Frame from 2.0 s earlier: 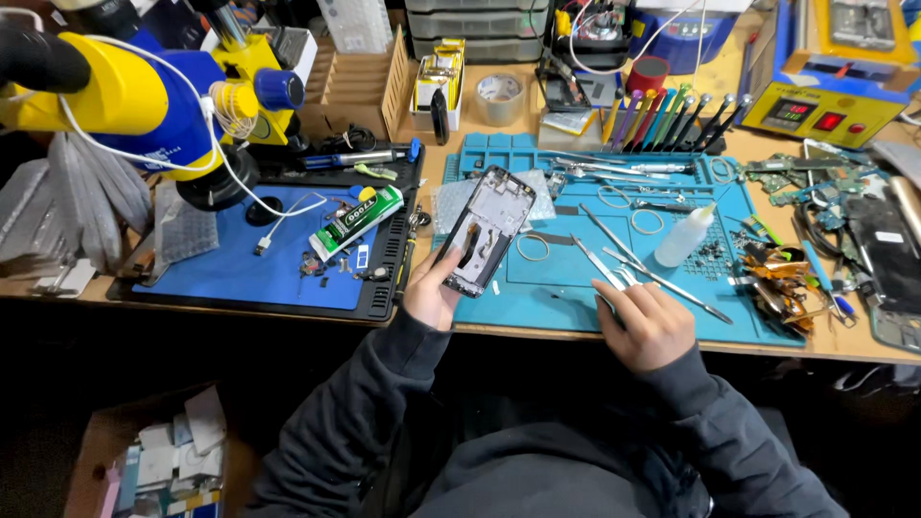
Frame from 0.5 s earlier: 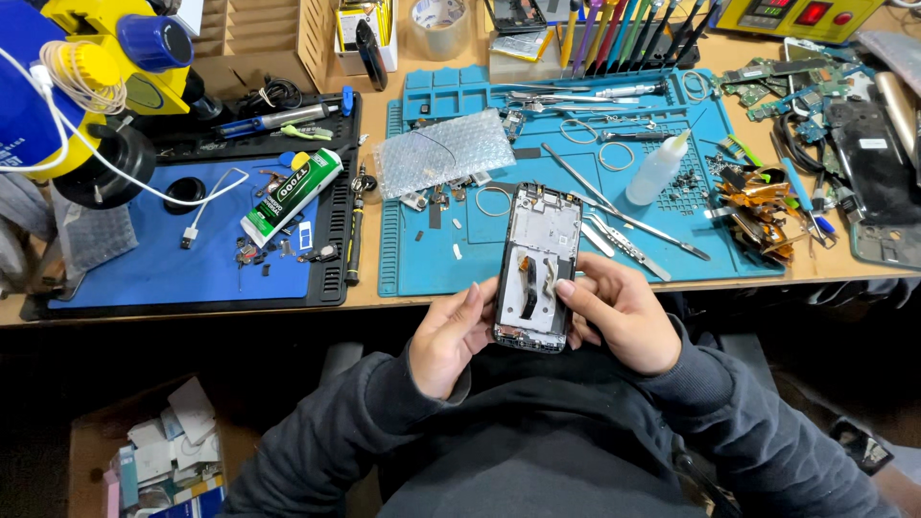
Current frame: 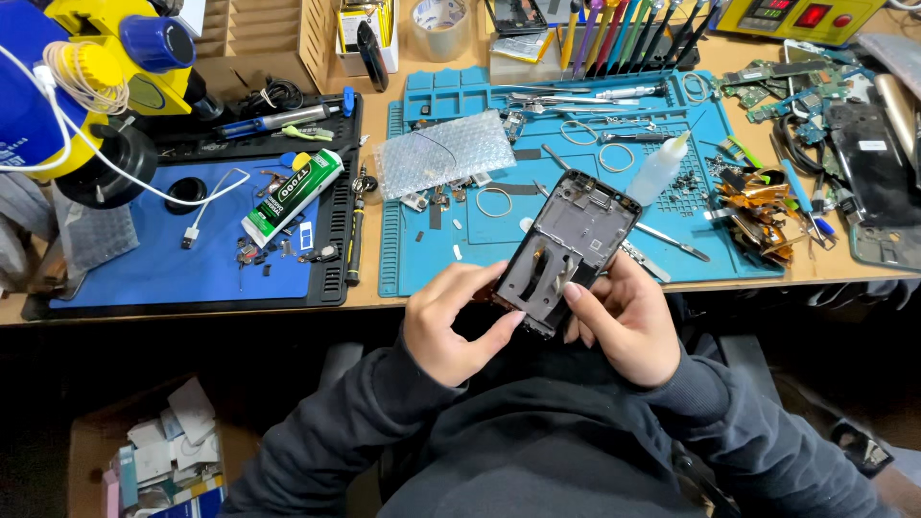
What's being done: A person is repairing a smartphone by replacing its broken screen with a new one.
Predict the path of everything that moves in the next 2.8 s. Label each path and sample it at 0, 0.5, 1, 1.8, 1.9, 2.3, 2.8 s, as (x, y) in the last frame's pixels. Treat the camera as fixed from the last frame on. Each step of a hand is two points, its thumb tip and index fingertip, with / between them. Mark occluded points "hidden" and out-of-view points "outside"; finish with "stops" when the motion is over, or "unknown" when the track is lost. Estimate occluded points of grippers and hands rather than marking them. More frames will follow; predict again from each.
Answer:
left hand: (521, 313)/(504, 262) (515, 320)/(508, 274) (506, 318)/(507, 278) (498, 304)/(501, 302) (497, 307)/(499, 305) (499, 309)/(501, 305) (497, 299)/(501, 295)
right hand: (570, 289)/(569, 271) (568, 301)/(569, 276) (565, 304)/(566, 285) (564, 301)/(565, 279) (571, 294)/(572, 273) (568, 295)/(565, 280) (559, 306)/(561, 295)

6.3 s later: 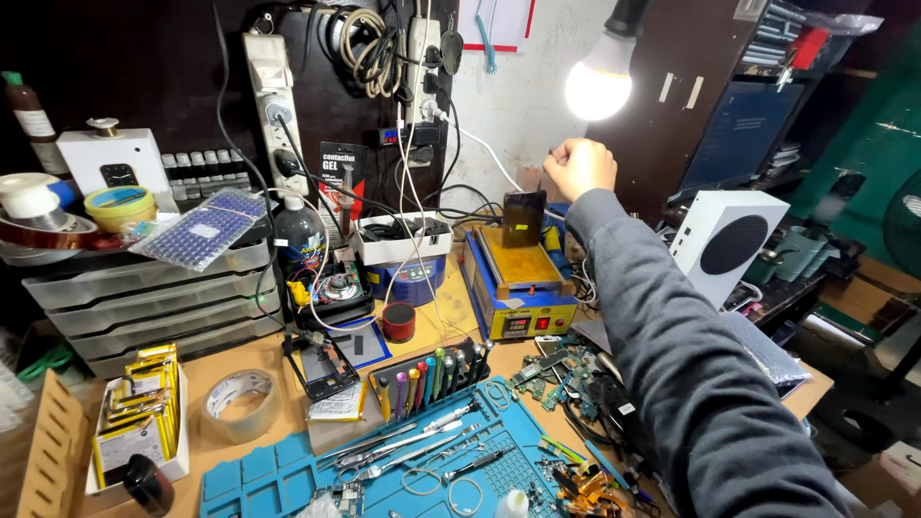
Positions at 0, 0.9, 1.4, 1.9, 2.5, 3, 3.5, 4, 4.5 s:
phone chassis with grey interior: hidden outside hidden outside (553, 324) (527, 242) (530, 259) (536, 283) (548, 329)
cracked black phone screen: (522, 219) (439, 463) outside outside stops

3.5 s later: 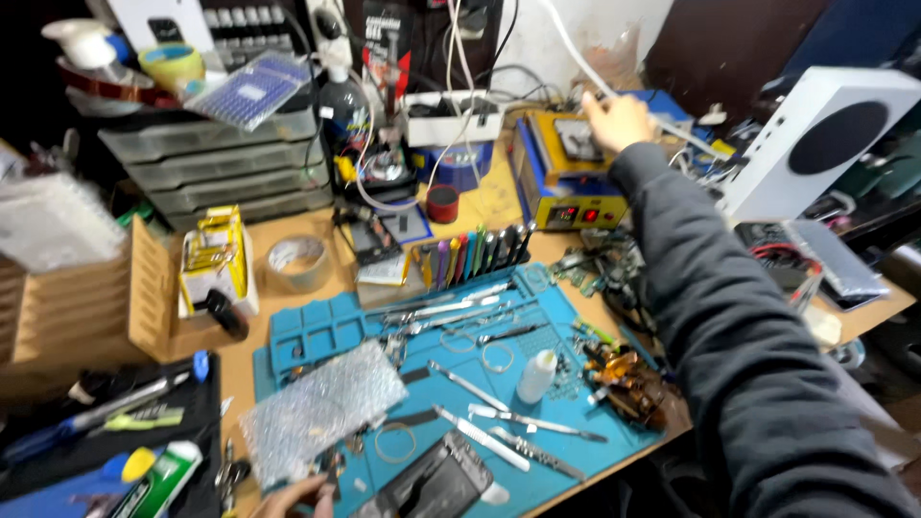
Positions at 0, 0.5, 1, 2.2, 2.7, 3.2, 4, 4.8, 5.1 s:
phone chassis with grey interior: (578, 138) (581, 154) (585, 185) hidden hidden hidden hidden hidden hidden
cracked black phone screen: (429, 485) (429, 485) (423, 505) outside outside outside outside (407, 488) outside
left hand: (333, 494)/(327, 467) outside (407, 502)/(387, 502) (423, 502)/(409, 496) (411, 510)/(403, 502) (424, 508)/(418, 470) (396, 514)/(387, 510) outside/(381, 462) outside/(370, 485)
right hand: (585, 96)/(596, 117) (494, 407)/(489, 382) outside/(419, 457) (502, 478)/(500, 455) (477, 461)/(477, 452) (475, 459)/(494, 452) outside (460, 465)/(453, 462) (504, 450)/(492, 435)

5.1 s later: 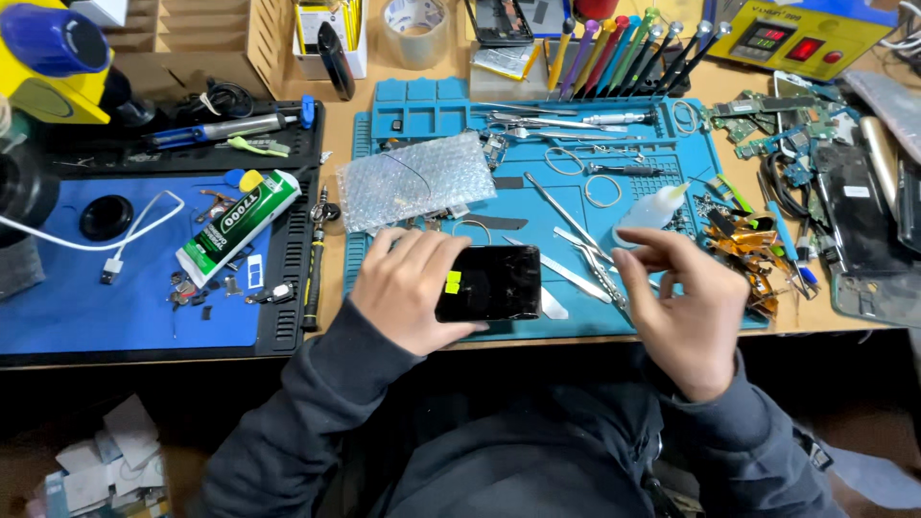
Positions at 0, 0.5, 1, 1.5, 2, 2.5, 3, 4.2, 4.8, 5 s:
flat metal pry tool: (551, 304) (551, 304) (542, 255) (563, 241) (539, 299) (503, 299) (483, 301) (517, 310) (521, 311) (511, 303)
bubble wrap pouch: (417, 181) (417, 181) (417, 181) (417, 181) (417, 181) (417, 181) (417, 181) (445, 158) (450, 262) (455, 261)
left hand: (474, 319)/(473, 243) (483, 343)/(461, 254) (486, 319)/(454, 265) (473, 318)/(453, 266) (422, 257)/(420, 258) (476, 286)/(483, 261) (473, 284)/(479, 250) (390, 153)/(397, 152) (454, 279)/(451, 292) (457, 299)/(466, 281)
right hand: (616, 254)/(609, 237) (548, 304)/(560, 287) (558, 285)/(553, 272) (597, 258)/(591, 268) (536, 317)/(552, 321) (509, 318)/(513, 322) (499, 314)/(498, 314) (519, 308)/(508, 312) (509, 317)/(497, 312) (503, 311)/(491, 306)

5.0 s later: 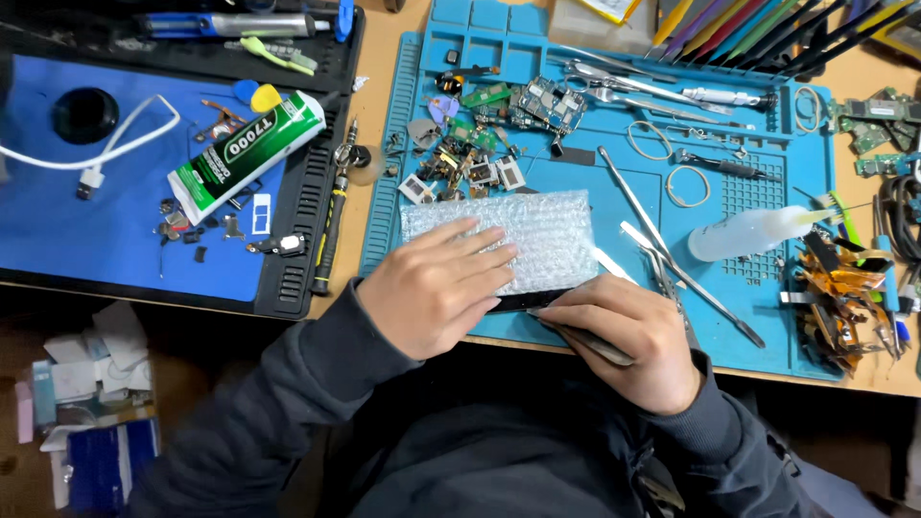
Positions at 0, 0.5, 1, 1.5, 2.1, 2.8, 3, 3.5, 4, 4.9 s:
cracked black phone screen: (515, 299) (501, 296) (500, 289) (513, 281) (515, 282) (487, 294) (495, 296) (497, 300) (499, 299) (511, 296)
flat metal pry tool: (583, 337) (565, 328) (587, 323) (620, 325) (580, 323) (498, 301) (477, 309) (456, 312) (456, 314) (448, 313)
left hand: (496, 294)/(511, 275) (481, 277)/(516, 265) (479, 270)/(510, 262) (480, 273)/(509, 255) (486, 273)/(508, 250) (474, 263)/(505, 251) (471, 265)/(507, 255) (473, 274)/(508, 264) (477, 272)/(508, 264) (475, 281)/(513, 266)
right hand: (554, 325)/(540, 315) (538, 315)/(532, 310) (565, 312)/(555, 306) (600, 317)/(590, 315) (604, 343)/(590, 329) (507, 312)/(507, 301) (493, 302)/(489, 299) (472, 318)/(462, 312) stops

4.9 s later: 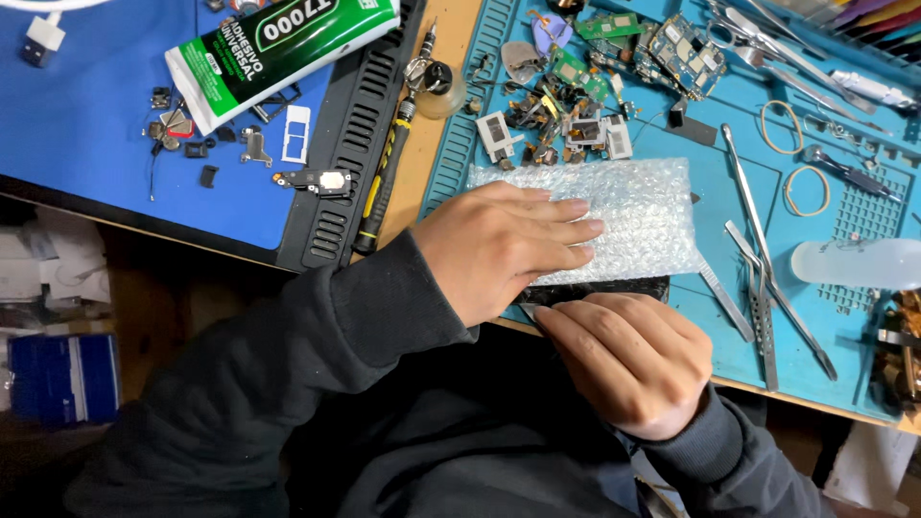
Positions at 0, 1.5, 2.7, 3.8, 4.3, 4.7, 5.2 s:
flat metal pry tool: (532, 312) (518, 317) (557, 319) (624, 317) (599, 319) (627, 347) (605, 344)
bubble wrap pouch: (583, 223) (581, 225) (579, 228) (577, 225) (579, 223) (590, 221) (603, 231)
left hand: (539, 264)/(594, 257) (540, 266)/(594, 260) (548, 267)/(593, 262) (544, 264)/(591, 258) (541, 263)/(592, 259) (560, 273)/(598, 257) (566, 326)/(604, 263)
right hand: (568, 332)/(546, 313) (552, 342)/(527, 316) (591, 346)/(568, 316) (654, 347)/(632, 316) (605, 350)/(604, 322) (622, 356)/(597, 315) (596, 363)/(603, 338)

